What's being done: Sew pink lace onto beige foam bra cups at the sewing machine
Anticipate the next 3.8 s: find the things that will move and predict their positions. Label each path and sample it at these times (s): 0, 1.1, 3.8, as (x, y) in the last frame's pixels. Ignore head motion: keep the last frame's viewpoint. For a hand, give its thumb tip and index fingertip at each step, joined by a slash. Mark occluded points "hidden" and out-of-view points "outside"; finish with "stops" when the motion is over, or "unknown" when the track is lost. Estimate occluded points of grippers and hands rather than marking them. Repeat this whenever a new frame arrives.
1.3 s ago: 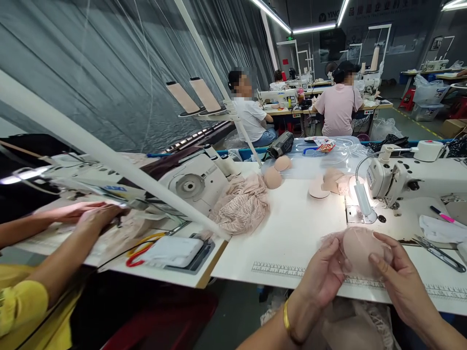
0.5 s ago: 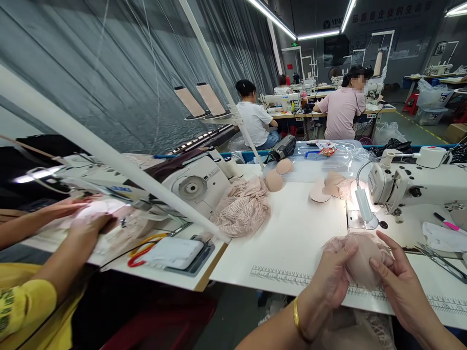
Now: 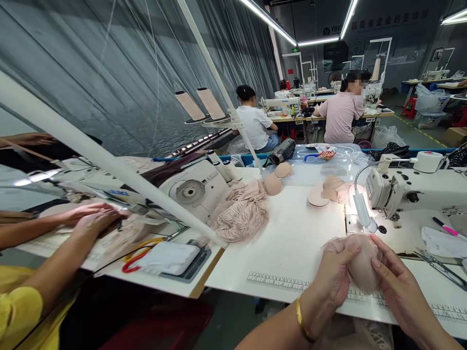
beige foam bra cup with pink lace: (361, 262) (380, 300) (366, 243)
left hand: (364, 242)/(368, 239) (366, 311)/(359, 313) (346, 235)/(352, 238)
right hand: (376, 256)/(371, 236) (382, 269)/(368, 254) (389, 234)/(378, 232)

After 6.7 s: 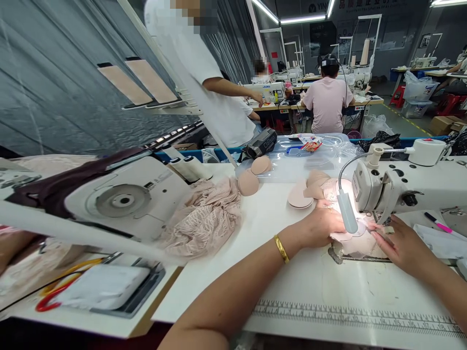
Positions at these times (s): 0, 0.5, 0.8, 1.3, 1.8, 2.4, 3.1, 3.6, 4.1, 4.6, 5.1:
beige foam bra cup with pink lace: (358, 239) (357, 239) (358, 239) (359, 237) (358, 233) (352, 223) (337, 195) (333, 239) (337, 234) (336, 233) (328, 226)
left hand: (333, 229)/(341, 236) (333, 233)/(339, 238) (334, 232)/(338, 237) (335, 233)/(337, 237) (351, 258)/(344, 253) (345, 232)/(340, 237) (318, 162)/(321, 163) (324, 247)/(325, 254) (338, 239)/(344, 243) (339, 237)/(346, 241) (338, 234)/(340, 241)
right hand: (375, 234)/(368, 231) (377, 232)/(371, 230) (377, 233)/(372, 229) (377, 235)/(372, 233) (370, 253)/(360, 256) (368, 236)/(359, 231) (369, 236)/(360, 230) (369, 235)/(360, 231) (369, 234)/(358, 230) (368, 235)/(359, 232) (369, 240)/(359, 239)

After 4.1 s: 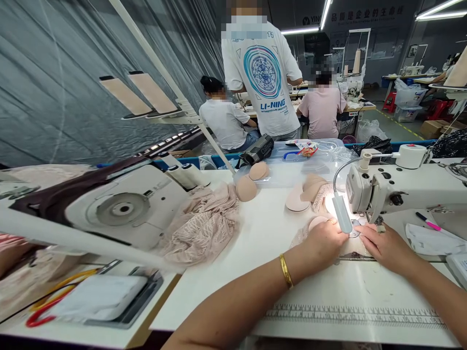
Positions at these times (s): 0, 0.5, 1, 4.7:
beige foam bra cup with pink lace: (334, 236) (334, 235) (326, 228) hidden
left hand: (335, 241)/(341, 244) (336, 239)/(343, 242) (335, 236)/(338, 243) (201, 176)/(201, 167)
right hand: (364, 235)/(355, 232) (364, 235)/(355, 233) (365, 241)/(355, 240) (416, 267)/(404, 258)

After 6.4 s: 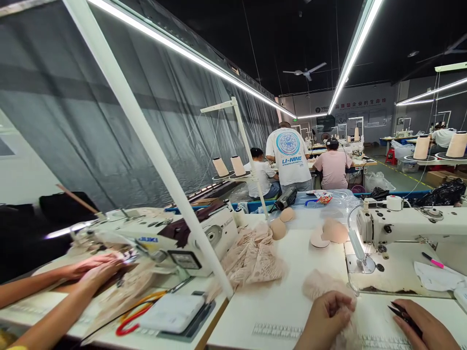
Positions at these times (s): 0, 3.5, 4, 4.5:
pink lace piece: (330, 295) (348, 297) stops
metal thread snips: (405, 317) (426, 303) stops

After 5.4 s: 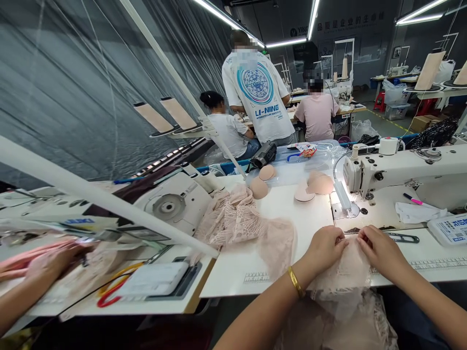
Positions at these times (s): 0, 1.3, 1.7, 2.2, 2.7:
left hand: (346, 242)/(342, 247) (353, 247)/(341, 249) (346, 245)/(335, 246) (344, 244)/(331, 246) (348, 252)/(331, 251)
right hand: (359, 237)/(362, 244) (359, 243)/(357, 250) (368, 243)/(363, 240) (380, 255)/(378, 278) (362, 243)/(363, 254)

